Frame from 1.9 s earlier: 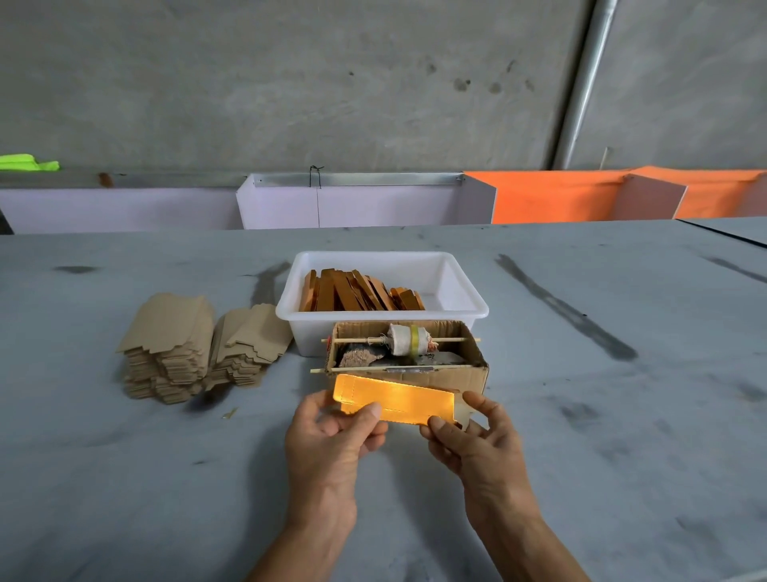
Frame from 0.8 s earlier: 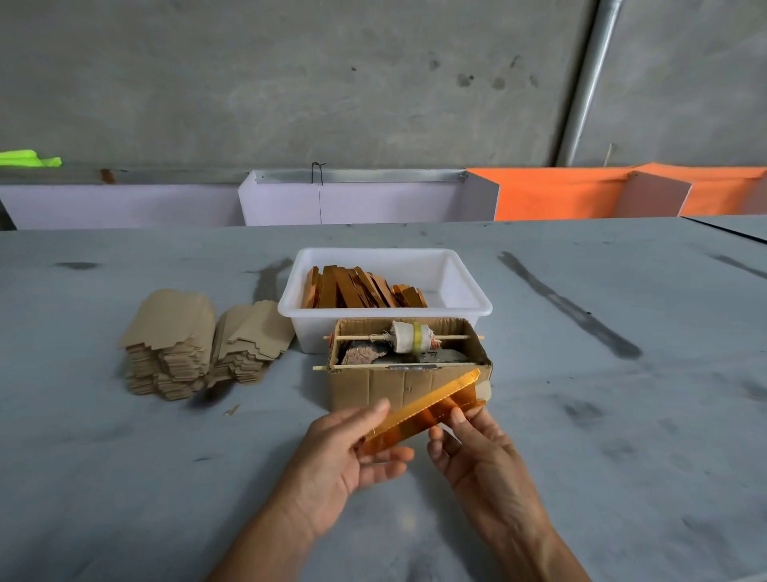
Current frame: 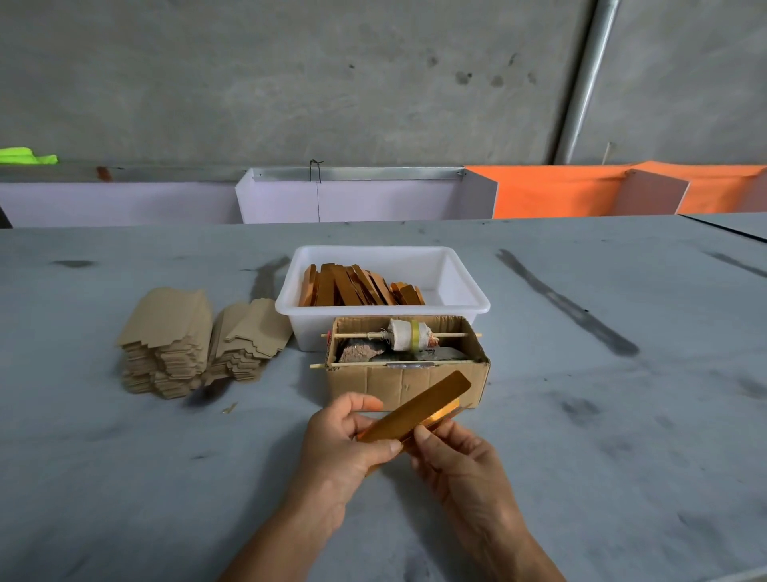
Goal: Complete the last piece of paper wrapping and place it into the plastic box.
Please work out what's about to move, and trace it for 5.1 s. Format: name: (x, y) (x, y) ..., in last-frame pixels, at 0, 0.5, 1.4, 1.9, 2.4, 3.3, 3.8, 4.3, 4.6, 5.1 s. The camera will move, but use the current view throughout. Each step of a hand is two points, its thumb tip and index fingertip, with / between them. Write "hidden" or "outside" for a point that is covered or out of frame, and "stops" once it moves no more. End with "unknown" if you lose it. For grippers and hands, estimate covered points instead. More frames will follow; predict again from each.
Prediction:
gold foil paper wrapper: (415, 412) (408, 420) (401, 388) (365, 369) (372, 376) (379, 381) (381, 383) (382, 383) (379, 383) (376, 391)
left hand: (400, 447)/(387, 406) (396, 440)/(393, 426) (402, 407)/(392, 401) (359, 379)/(357, 381) (367, 386)/(363, 388) (375, 388)/(370, 389) (374, 389)/(367, 384) (376, 390)/(367, 386) (377, 391)/(370, 389) (377, 400)/(370, 399)
right hand: (413, 436)/(403, 430) (406, 448)/(396, 438) (408, 394)/(412, 399) (443, 326)/(433, 328) (415, 353)/(427, 337) (411, 347)/(423, 336) (410, 343)/(427, 319) (419, 364)/(438, 344) (421, 374)/(441, 358) (423, 395)/(436, 394)

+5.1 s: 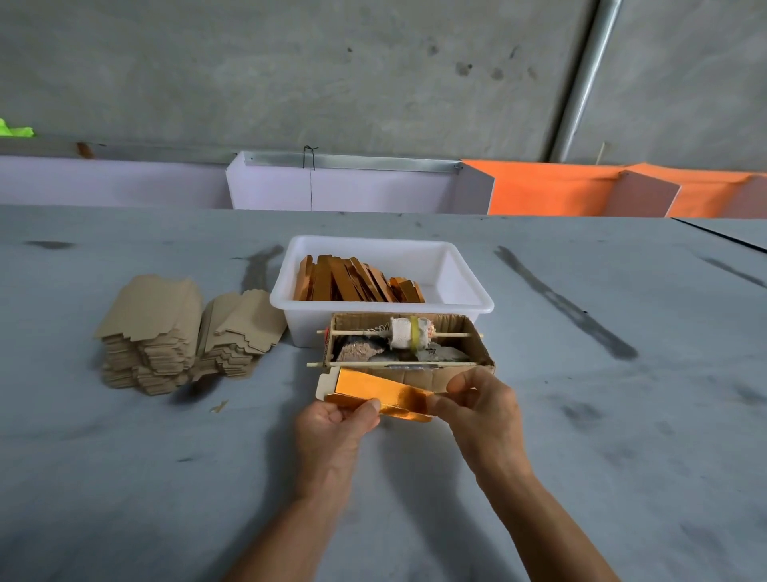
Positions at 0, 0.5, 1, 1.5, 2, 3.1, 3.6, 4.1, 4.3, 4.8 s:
gold foil paper wrapper: (378, 392) (375, 397) (369, 391) (369, 392) (368, 392) (380, 402) (379, 401) (375, 402) (375, 405) (382, 409)
right hand: (426, 398)/(441, 397) (430, 408)/(432, 412) (388, 418)/(388, 415) (379, 419)/(381, 407) (378, 423)/(380, 397) (400, 462)/(395, 419) (392, 424)/(397, 407) (385, 429)/(386, 409) (386, 429)/(387, 406) (390, 429)/(416, 394)

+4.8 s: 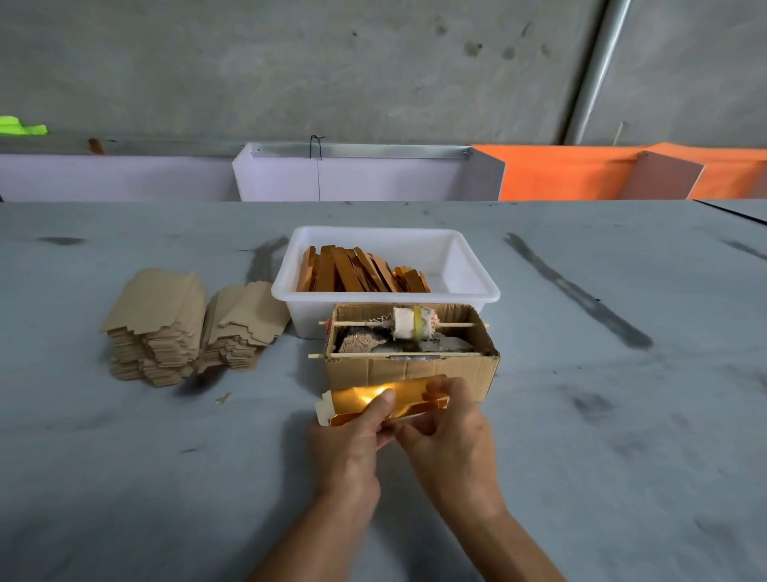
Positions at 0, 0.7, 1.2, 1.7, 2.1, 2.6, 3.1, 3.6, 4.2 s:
gold foil paper wrapper: (383, 401) (398, 405) (403, 412) (424, 411) (420, 383) (386, 253) (355, 259) (352, 261) (351, 264)
left hand: (391, 393)/(368, 396) (404, 396)/(386, 393) (412, 406)/(394, 404) (404, 410)/(391, 402) (409, 395)/(397, 396) (374, 277)/(373, 262) (359, 274)/(360, 277) (344, 283)/(350, 294) (331, 276)/(326, 300)
right hand: (391, 420)/(417, 385) (396, 430)/(415, 408) (408, 442)/(408, 429) (427, 406)/(431, 410) (419, 369)/(424, 379) (390, 271)/(397, 263) (376, 268)/(370, 269) (370, 281)/(370, 279) (371, 272)/(368, 280)

